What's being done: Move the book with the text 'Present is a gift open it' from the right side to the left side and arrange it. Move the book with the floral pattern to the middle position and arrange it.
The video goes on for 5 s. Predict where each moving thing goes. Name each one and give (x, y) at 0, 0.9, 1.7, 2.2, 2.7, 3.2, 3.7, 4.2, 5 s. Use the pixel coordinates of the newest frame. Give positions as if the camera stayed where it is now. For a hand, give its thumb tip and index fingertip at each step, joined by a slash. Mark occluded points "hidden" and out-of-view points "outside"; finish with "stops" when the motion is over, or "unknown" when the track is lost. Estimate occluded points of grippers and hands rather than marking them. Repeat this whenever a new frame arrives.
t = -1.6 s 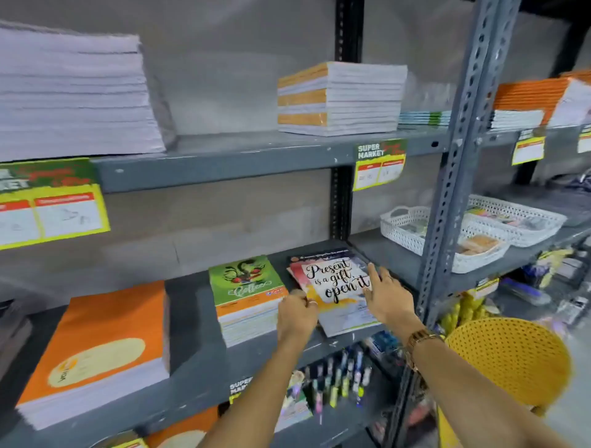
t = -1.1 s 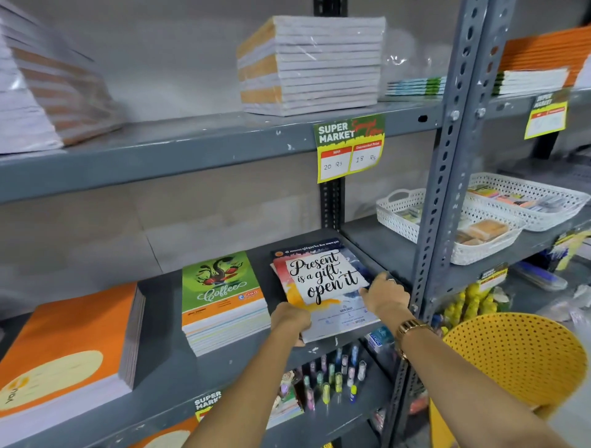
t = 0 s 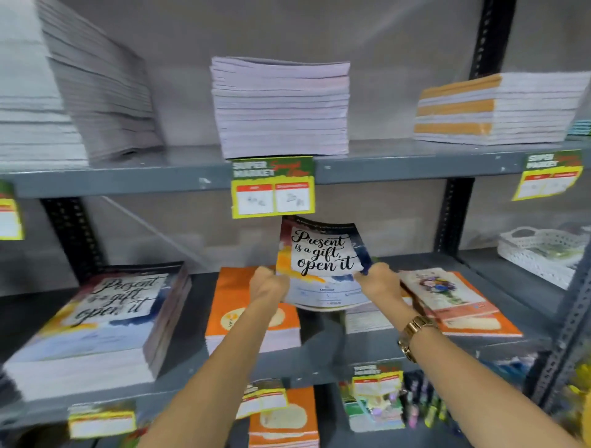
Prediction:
'Present is a gift, open it' book: (321, 263) (142, 294) (141, 304) (121, 304) stops
floral cover notebook: (445, 291) (445, 291) (445, 291) (445, 291) (445, 291) (440, 293) (444, 281) (419, 241) (265, 294)
left hand: (279, 282)/(276, 281) (30, 333)/(39, 333) (86, 313)/(96, 298) (256, 281)/(260, 270) (383, 290)/(385, 277) (455, 347)/(441, 310) (450, 361)/(434, 319) (396, 376)/(389, 335) (319, 392)/(314, 362)
right hand: (353, 271)/(364, 284) (147, 320)/(158, 309) (177, 301)/(182, 291) (332, 312)/(332, 295) (454, 303)/(464, 292) (466, 302)/(492, 305) (478, 280)/(497, 283) (450, 245)/(462, 246) (285, 306)/(297, 304)

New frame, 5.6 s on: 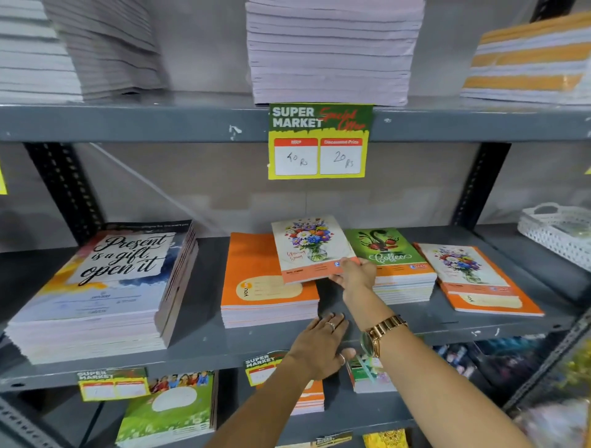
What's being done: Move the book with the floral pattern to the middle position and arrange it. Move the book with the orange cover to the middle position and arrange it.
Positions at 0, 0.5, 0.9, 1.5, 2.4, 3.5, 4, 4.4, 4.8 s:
floral cover notebook: (314, 248) (380, 246) (386, 250) (386, 250) (386, 250) hidden hidden hidden hidden
floral cover notebook: (464, 267) (464, 267) (464, 267) (467, 266) (425, 210) (385, 246) stops
orange cover notebook: (484, 285) (484, 285) (484, 285) (484, 285) (484, 285) (484, 285) (473, 276) (475, 276) (479, 268)
left hand: (351, 347)/(347, 313) (386, 340)/(381, 310) (418, 334)/(410, 308) (454, 337)/(444, 302) (422, 346)/(417, 310) (442, 336)/(427, 304) (475, 314)/(450, 290) (472, 304)/(452, 289) (454, 287)/(450, 278)
right hand: (341, 261)/(346, 260) (407, 258)/(413, 259) (439, 251)/(454, 260) (475, 286)/(519, 286) (463, 226)/(466, 223) (463, 254)/(460, 267) (514, 290)/(520, 297) (502, 296)/(518, 301) (525, 279)/(520, 284)

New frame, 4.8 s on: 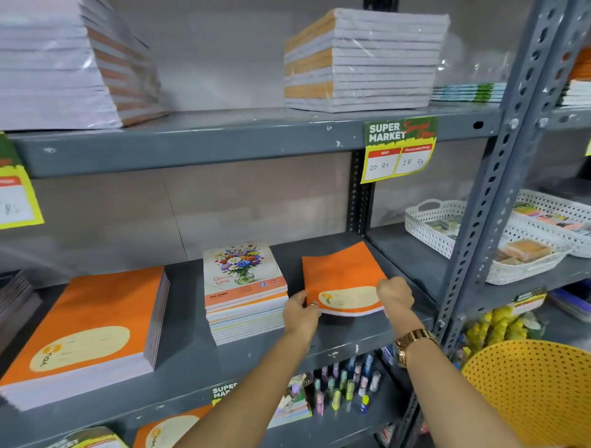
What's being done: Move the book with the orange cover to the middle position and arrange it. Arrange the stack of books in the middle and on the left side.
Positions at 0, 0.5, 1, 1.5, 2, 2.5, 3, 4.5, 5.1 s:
orange cover notebook: (344, 280) (284, 242) (137, 276) (92, 315) stops
left hand: (313, 306)/(314, 295) (241, 273)/(239, 256) (68, 323)/(71, 300) (14, 369)/(23, 339) (27, 362)/(30, 337) (41, 372)/(45, 340) (42, 375)/(46, 340) (220, 306)/(211, 281) (221, 307)/(213, 281)
right hand: (385, 286)/(385, 291) (333, 257)/(335, 254) (185, 280)/(191, 278) (142, 318)/(158, 317) (121, 325)/(133, 307) (108, 360)/(125, 328) (122, 355)/(124, 327) (268, 296)/(280, 273) (269, 300)/(283, 278)

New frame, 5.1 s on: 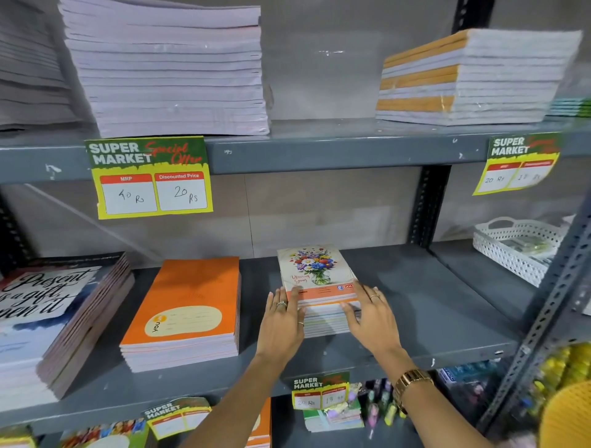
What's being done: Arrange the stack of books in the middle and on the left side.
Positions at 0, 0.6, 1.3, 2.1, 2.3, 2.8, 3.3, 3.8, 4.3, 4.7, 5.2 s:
left hand: (302, 304)/(293, 278) (300, 308)/(292, 278) (306, 307)/(302, 276) (303, 307)/(300, 277) (302, 305)/(300, 276) (265, 311)/(247, 269) (128, 342)/(113, 288) outside outside outside outside
right hand: (345, 302)/(357, 283) (349, 306)/(358, 288) (349, 321)/(341, 294) (352, 315)/(340, 293) (350, 309)/(338, 289) (309, 302)/(303, 277) (186, 313)/(179, 287) (25, 344)/(35, 314) outside/(17, 332) outside/(19, 335) outside/(17, 332)

